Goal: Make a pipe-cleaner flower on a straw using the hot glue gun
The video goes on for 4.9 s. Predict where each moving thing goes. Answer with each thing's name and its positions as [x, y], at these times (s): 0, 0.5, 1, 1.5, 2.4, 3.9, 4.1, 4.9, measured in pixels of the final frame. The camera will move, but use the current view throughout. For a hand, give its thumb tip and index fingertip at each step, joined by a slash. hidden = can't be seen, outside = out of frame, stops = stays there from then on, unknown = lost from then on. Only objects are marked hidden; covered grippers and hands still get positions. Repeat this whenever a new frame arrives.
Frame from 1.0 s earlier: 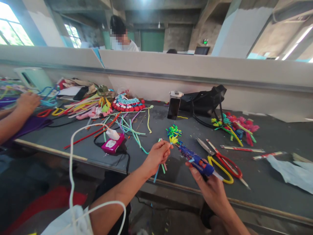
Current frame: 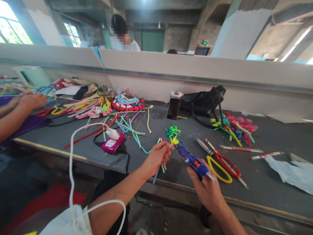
yellow pipe-cleaner flower on blue straw: [174, 142] [174, 142] [173, 141] [167, 136] [164, 135] [169, 139] [171, 140] [178, 145]
blue hot glue gun: [195, 163] [194, 162] [193, 164] [219, 157] [218, 162] stops
left hand: [172, 145]/[172, 150] [173, 144]/[172, 150] [173, 144]/[171, 149] [168, 140]/[167, 144] [164, 138]/[164, 141] [178, 147]/[171, 152] [172, 143]/[173, 149] [178, 148]/[178, 155]
right hand: [190, 169]/[190, 167] [189, 168]/[189, 166] [190, 171]/[191, 164] [217, 163]/[225, 157] [175, 133]/[173, 133] [186, 145]/[184, 146] [191, 144]/[188, 144] [183, 147]/[181, 150]

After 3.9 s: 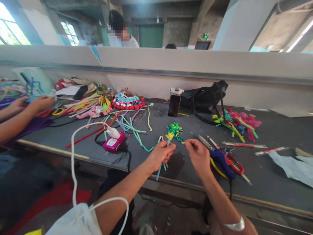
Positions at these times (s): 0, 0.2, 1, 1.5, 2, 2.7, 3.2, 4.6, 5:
yellow pipe-cleaner flower on blue straw: [170, 137] [171, 138] [178, 143] [178, 143] [178, 142] [177, 141] [179, 142] [174, 137] [173, 137]
left hand: [179, 145]/[172, 149] [173, 141]/[174, 147] [179, 146]/[179, 153] [180, 147]/[178, 154] [179, 147]/[178, 153] [177, 145]/[178, 150] [178, 146]/[178, 152] [174, 142]/[174, 145] [174, 142]/[174, 145]
right hand: [187, 142]/[186, 143] [192, 141]/[189, 141] [184, 145]/[182, 147] [184, 145]/[183, 148] [183, 145]/[182, 147] [183, 146]/[183, 145] [184, 147]/[182, 149] [223, 153]/[228, 150] [216, 159]/[226, 153]

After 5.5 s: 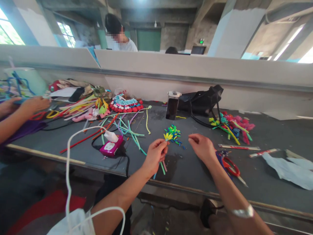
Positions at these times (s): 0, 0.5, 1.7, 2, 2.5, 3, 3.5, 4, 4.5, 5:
yellow pipe-cleaner flower on blue straw: [168, 138] [165, 136] [175, 142] [175, 143] [176, 144] [176, 145] [178, 146] stops
left hand: [169, 142]/[169, 144] [166, 140]/[166, 143] [175, 146]/[174, 148] [176, 147]/[174, 150] [176, 148]/[174, 150] [177, 149]/[174, 152] [177, 151]/[174, 154] [178, 152]/[175, 156] stops
right hand: [191, 139]/[188, 138] [180, 132]/[177, 133] [174, 151]/[174, 152] [179, 150]/[178, 151] [176, 154]/[174, 156] [178, 153]/[176, 156] [182, 151]/[181, 151] stops

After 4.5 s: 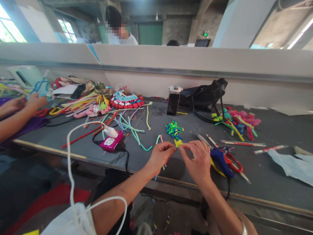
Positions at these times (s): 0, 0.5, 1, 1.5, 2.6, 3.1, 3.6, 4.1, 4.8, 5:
yellow pipe-cleaner flower on blue straw: [178, 144] [178, 143] [176, 141] [179, 142] [166, 133] [170, 135] stops
blue hot glue gun: [219, 158] [219, 158] [219, 158] [219, 158] [218, 156] [228, 153] [214, 152] [193, 153] stops
left hand: [178, 148]/[176, 152] [177, 148]/[175, 152] [176, 146]/[174, 149] [179, 149]/[177, 152] [167, 138]/[169, 140] [168, 139]/[171, 143] [171, 140]/[173, 143] stops
right hand: [182, 147]/[181, 148] [182, 147]/[182, 147] [179, 148]/[179, 150] [179, 148]/[181, 151] [214, 159]/[226, 156] [226, 157]/[233, 156] [205, 160]/[199, 157] [185, 158]/[185, 161] [185, 159]/[184, 159] [185, 160]/[184, 157]

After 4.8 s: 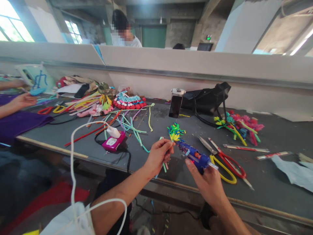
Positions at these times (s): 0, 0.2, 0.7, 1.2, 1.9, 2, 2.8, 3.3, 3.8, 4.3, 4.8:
yellow pipe-cleaner flower on blue straw: [175, 138] [174, 138] [174, 138] [171, 137] [165, 132] [165, 132] [165, 132] [171, 136] [174, 139] [176, 140] [176, 141]
blue hot glue gun: [197, 157] [197, 157] [197, 158] [217, 160] [216, 155] [215, 155] [213, 152] stops
left hand: [174, 143]/[174, 147] [173, 143]/[174, 146] [173, 142]/[173, 145] [172, 141]/[173, 144] [165, 136]/[167, 139] [166, 136]/[166, 139] [165, 136]/[166, 139] [170, 139]/[171, 142] [173, 142]/[172, 146] [175, 145]/[174, 148] [176, 146]/[175, 149]
right hand: [188, 161]/[187, 161] [187, 163]/[186, 160] [188, 162]/[187, 162] [205, 160]/[208, 157] [216, 158]/[223, 154] [216, 150]/[220, 147] [188, 128]/[189, 131] [181, 143]/[180, 142] stops

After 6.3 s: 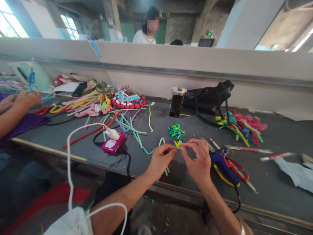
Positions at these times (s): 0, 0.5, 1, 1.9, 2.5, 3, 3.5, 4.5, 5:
left hand: [179, 150]/[179, 153] [176, 146]/[176, 150] [174, 145]/[176, 149] [180, 150]/[181, 155] [178, 149]/[180, 154] [177, 148]/[180, 153] [180, 151]/[180, 158] [176, 147]/[175, 150] [177, 148]/[175, 149]
right hand: [183, 147]/[182, 147] [193, 145]/[192, 141] [189, 147]/[187, 143] [187, 148]/[187, 149] [191, 149]/[189, 145] [187, 150]/[187, 148] [189, 150]/[187, 151] [191, 150]/[189, 149] [184, 152]/[183, 150]

